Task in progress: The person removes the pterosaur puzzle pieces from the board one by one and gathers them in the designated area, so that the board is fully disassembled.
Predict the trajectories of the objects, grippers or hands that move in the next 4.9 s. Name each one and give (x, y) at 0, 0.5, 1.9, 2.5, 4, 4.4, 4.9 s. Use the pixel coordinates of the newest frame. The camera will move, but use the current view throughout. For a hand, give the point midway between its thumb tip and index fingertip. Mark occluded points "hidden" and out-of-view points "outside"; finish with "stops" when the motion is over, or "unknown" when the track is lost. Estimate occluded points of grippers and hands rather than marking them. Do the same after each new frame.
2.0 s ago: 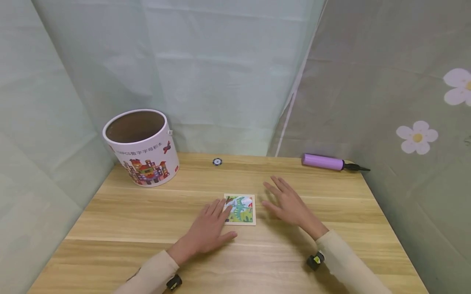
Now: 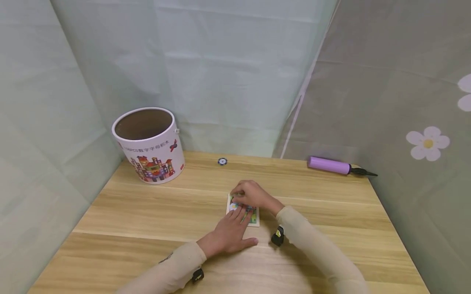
puzzle corner piece with dark tree branch: (234, 199) (235, 199) (235, 199) (235, 199) (279, 197) stops
right hand: (223, 198) (223, 201) (224, 199) (224, 193) (269, 193) (269, 194) (262, 188)

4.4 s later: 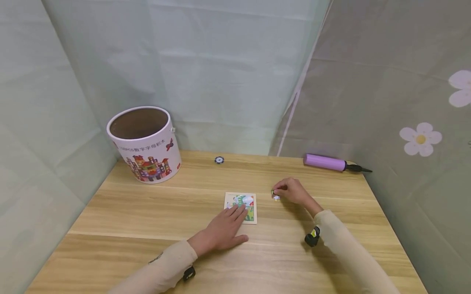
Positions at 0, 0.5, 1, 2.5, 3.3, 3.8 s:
right hand: (266, 191) (259, 186) (241, 193) (226, 200) (229, 196) (230, 192)

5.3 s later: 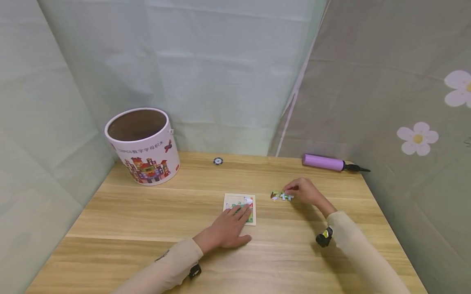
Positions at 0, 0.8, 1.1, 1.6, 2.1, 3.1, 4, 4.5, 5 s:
puzzle corner piece with pale sky and red spot: (249, 200) (249, 200) (249, 200) (249, 200) (249, 200) (248, 202) (254, 197) (277, 195) (296, 198)
right hand: (277, 193) (278, 191) (271, 189) (250, 195) (238, 198) (236, 203) (245, 192) (267, 190) (287, 192)

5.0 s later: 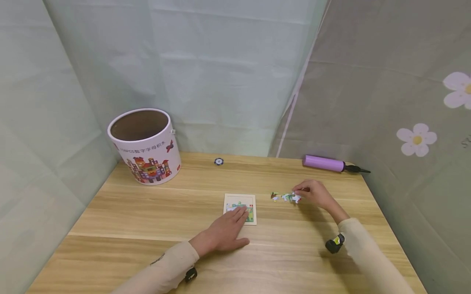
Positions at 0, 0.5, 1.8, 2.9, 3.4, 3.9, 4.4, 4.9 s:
right hand: (287, 192) (292, 194) (266, 193) (225, 201) (221, 205) (221, 206) (221, 206) (220, 202)

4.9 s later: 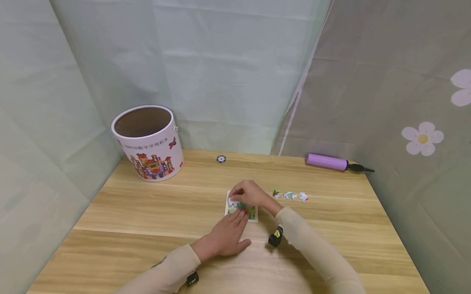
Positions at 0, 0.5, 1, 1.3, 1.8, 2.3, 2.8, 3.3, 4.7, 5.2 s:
mostly white puzzle edge piece: (233, 202) (252, 196) (274, 198) (277, 204) stops
right hand: (222, 199) (241, 193) (263, 195) (267, 200) (268, 204) (268, 199) (258, 198) (244, 196) (233, 202) (233, 202)

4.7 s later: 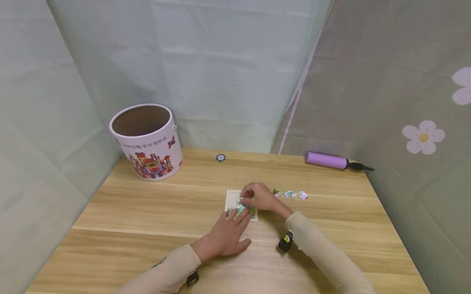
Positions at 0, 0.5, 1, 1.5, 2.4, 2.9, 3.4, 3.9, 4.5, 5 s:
teal puzzle piece with pterosaur body: (241, 207) (242, 207) (241, 206) (243, 201) (282, 201) (291, 207) (291, 208) (291, 208) hidden hidden
right hand: (232, 201) (232, 202) (233, 201) (235, 195) (275, 194) (284, 200) (283, 202) (279, 198) (253, 195) (240, 200)

